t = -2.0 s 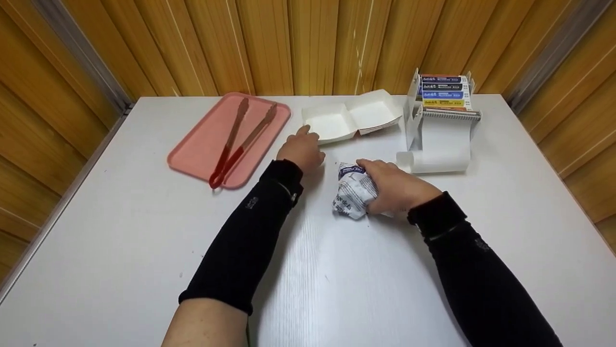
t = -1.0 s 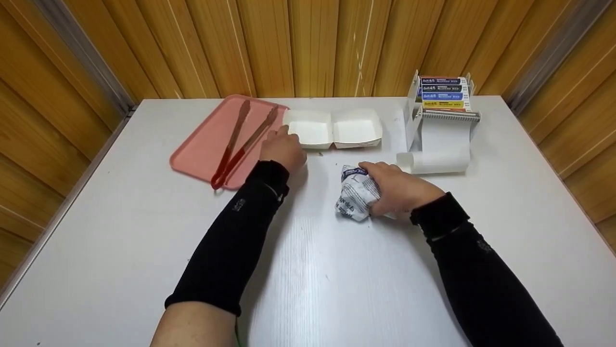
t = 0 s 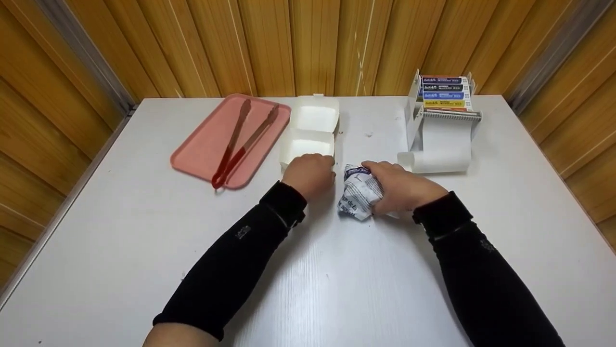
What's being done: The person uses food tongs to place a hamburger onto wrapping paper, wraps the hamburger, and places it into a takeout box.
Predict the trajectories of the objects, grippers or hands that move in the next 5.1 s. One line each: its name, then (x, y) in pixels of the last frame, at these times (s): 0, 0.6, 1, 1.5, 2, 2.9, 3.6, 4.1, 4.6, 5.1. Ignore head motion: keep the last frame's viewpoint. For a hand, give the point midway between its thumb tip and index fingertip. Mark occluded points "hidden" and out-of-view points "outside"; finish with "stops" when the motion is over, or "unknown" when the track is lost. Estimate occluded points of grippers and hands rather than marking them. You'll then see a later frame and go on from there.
paper clamshell burger box: (312, 133) (316, 149) (315, 149) (320, 150) (334, 158) (343, 166) (346, 169) (346, 168) (339, 168) (340, 169)
hamburger wrapped in printed paper: (362, 192) (368, 189) (369, 188) (378, 181) (375, 169) (346, 178) (338, 187) stops
left hand: (336, 175) (300, 166) (302, 177) (307, 180) (320, 190) (326, 199) (328, 206) (322, 209) stops
right hand: (374, 191) (381, 190) (381, 189) (388, 181) (387, 168) (358, 175) (347, 187) (341, 190) (343, 189) (354, 194)

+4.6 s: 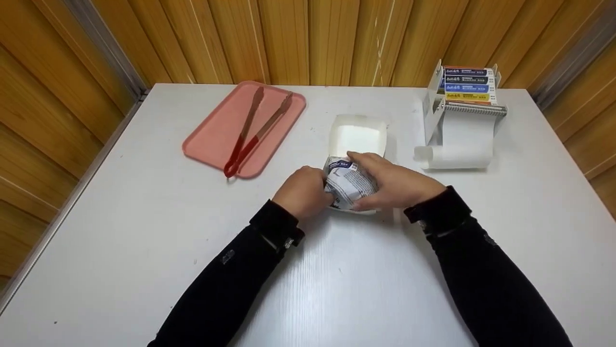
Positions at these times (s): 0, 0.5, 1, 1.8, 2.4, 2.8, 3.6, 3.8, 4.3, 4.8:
left hand: (334, 198) (333, 201) (332, 200) (333, 200) (333, 201) (333, 200) (341, 182) (344, 186) (356, 206) (352, 204)
right hand: (358, 183) (370, 188) (369, 189) (368, 189) (366, 186) (360, 181) (348, 184) (347, 187) (348, 190) (368, 144)

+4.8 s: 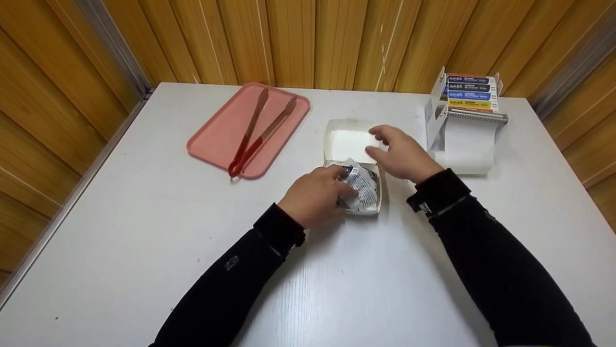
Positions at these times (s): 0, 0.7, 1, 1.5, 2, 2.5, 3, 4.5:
left hand: (355, 207) (356, 202) (354, 197) (352, 190) (334, 186) (342, 179) (344, 178) (346, 176)
right hand: (372, 147) (379, 122) (375, 119) (379, 149) (380, 171) (373, 183) (370, 181) (374, 179)

